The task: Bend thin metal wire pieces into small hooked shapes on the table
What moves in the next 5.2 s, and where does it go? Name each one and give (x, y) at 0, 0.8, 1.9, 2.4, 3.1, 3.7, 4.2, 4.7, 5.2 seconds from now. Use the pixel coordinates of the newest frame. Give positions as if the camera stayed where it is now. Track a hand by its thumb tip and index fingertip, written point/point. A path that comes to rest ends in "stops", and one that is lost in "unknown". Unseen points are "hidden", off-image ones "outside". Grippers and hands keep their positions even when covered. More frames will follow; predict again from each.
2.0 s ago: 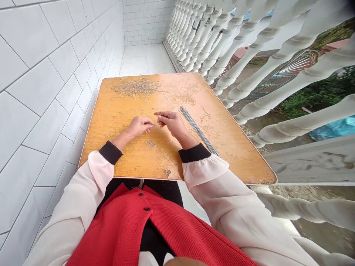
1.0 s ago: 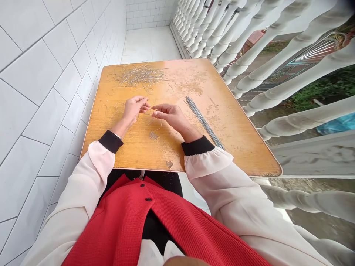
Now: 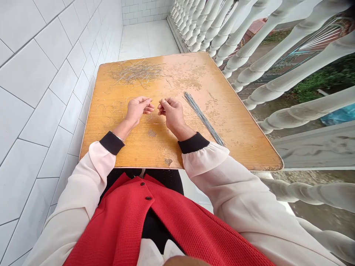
thin curved metal wire piece: (155, 113) (151, 115) (159, 110) (163, 105) (149, 118) (148, 118) (162, 103) (162, 102) (157, 110)
left hand: (151, 99)/(151, 102) (147, 94)/(146, 98) (134, 92)/(136, 93) (137, 98)/(140, 98) (145, 119)/(143, 121) (141, 119)/(141, 121) (137, 112)/(137, 113) (146, 117)/(149, 119) (148, 119)/(150, 123)
right hand: (158, 97)/(160, 105) (150, 110)/(151, 112) (162, 107)/(160, 109) (173, 104)/(166, 103) (156, 119)/(154, 121) (156, 119)/(152, 121) (174, 99)/(170, 102) (172, 95)/(170, 96) (156, 96)/(152, 97)

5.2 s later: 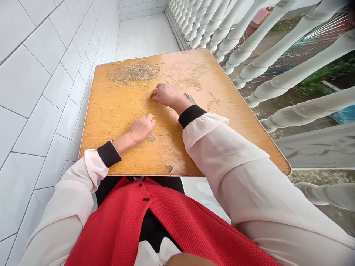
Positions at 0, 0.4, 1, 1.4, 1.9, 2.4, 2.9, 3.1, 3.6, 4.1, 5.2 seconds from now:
thin curved metal wire piece: (156, 111) (156, 111) (157, 111) (161, 111) (162, 110) (161, 112) (162, 111) (160, 111) (160, 112) (159, 112) (149, 108)
left hand: (147, 122)/(149, 125) (151, 124)/(152, 127) (151, 124)/(151, 127) (151, 120)/(151, 122) (137, 102)/(141, 102) (134, 102)/(138, 102) (131, 101)/(135, 101) (132, 103)/(136, 102) (135, 105)/(139, 104) (133, 104)/(136, 103) (126, 102)/(129, 101)
right hand: (154, 97)/(151, 98) (155, 93)/(151, 95) (159, 93)/(155, 95) (159, 94)/(153, 95) (161, 95)/(157, 95) (162, 95)/(158, 94) (162, 96)/(158, 95) (161, 96)/(156, 95) (160, 94)/(154, 96) (158, 94)/(154, 95) (156, 82)/(152, 84)

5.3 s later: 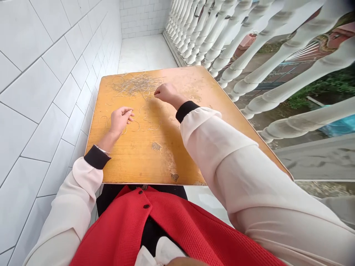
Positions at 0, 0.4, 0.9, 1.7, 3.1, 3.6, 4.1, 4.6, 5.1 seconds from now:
thin long metal wire piece: hidden hidden (147, 95) (164, 72) (152, 76) (159, 60) (153, 69) (150, 69) (146, 72)
left hand: (130, 112)/(133, 111) (132, 116)/(134, 114) (131, 116)/(134, 115) (128, 114)/(131, 113) (126, 91)/(130, 89) (150, 86)/(153, 76) (149, 75)/(150, 77) (148, 75)/(148, 79) (139, 75)/(142, 79)
right hand: (156, 95)/(153, 96) (152, 97)/(149, 100) (147, 100)/(148, 99) (161, 62)/(158, 68) (147, 85)/(144, 88) (157, 48)/(155, 52) (156, 64)/(157, 62) (152, 66)/(150, 69) (151, 72)/(148, 72)

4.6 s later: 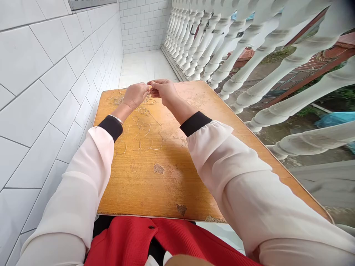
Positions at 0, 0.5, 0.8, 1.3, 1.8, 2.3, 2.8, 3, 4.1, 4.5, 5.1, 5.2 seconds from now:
thin long metal wire piece: (149, 86) (146, 89) (145, 92) (145, 94) (150, 97) (165, 115) (161, 129) (169, 127) (152, 149) (150, 156) (149, 158) (152, 165)
left hand: (147, 91)/(147, 95) (138, 91)/(141, 95) (140, 93)/(138, 96) (134, 93)/(132, 94) (148, 100)/(147, 102) (145, 135)/(145, 138) (149, 168)/(148, 164) (151, 178)/(150, 172) (144, 176)/(145, 178) (149, 176)/(147, 181) (148, 179)/(150, 184) (142, 172)/(141, 170)
right hand: (151, 83)/(149, 86) (150, 88)/(147, 90) (145, 92)/(145, 94) (149, 95)/(149, 97) (148, 98)/(150, 101) (155, 117)/(157, 119) (147, 139)/(149, 143) (150, 137)/(153, 144) (138, 160)/(148, 166) (138, 157)/(149, 162) (146, 160)/(151, 162) (147, 159)/(153, 162)

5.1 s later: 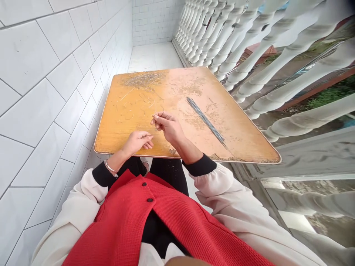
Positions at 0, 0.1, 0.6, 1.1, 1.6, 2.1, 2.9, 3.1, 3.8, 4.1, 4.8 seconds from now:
thin long metal wire piece: (154, 117) (156, 123) (154, 122) (146, 116) (148, 110) (149, 109) (146, 112) (145, 115) (144, 119) (144, 118) (147, 116)
left hand: (152, 137)/(153, 140) (147, 129)/(147, 129) (139, 106)/(145, 102) (141, 113)/(136, 115) (145, 109)/(143, 113) (149, 101)/(145, 106) (144, 107)/(142, 105) (145, 112)/(142, 113) (142, 110)/(141, 110) (141, 106)/(140, 110) (149, 118)/(147, 119)
right hand: (151, 117)/(155, 120) (152, 118)/(157, 121) (159, 128)/(157, 129) (148, 119)/(149, 122) (147, 112)/(149, 118) (147, 111)/(149, 116) (145, 114)/(147, 118) (143, 115)/(147, 120) (141, 121)/(143, 126) (143, 122)/(145, 127) (140, 126)/(144, 132)

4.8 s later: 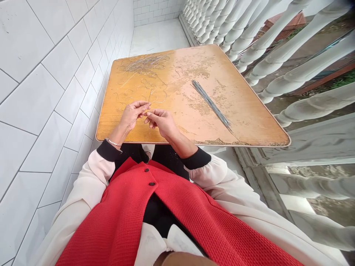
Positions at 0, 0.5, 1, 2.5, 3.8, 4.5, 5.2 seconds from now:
thin long metal wire piece: (149, 101) (146, 109) (146, 109) (152, 109) (159, 103) (161, 98) (157, 99)
left hand: (151, 104)/(149, 105) (147, 99)/(144, 102) (143, 99)/(145, 102) (147, 99)/(148, 102) (155, 112)/(154, 113) (160, 101)/(155, 103) (156, 92)/(153, 97)
right hand: (141, 112)/(145, 118) (145, 119)/(144, 123) (149, 119)/(145, 122) (156, 112)/(153, 113) (163, 88)/(162, 97) (158, 93)/(158, 102) (156, 94)/(157, 104)

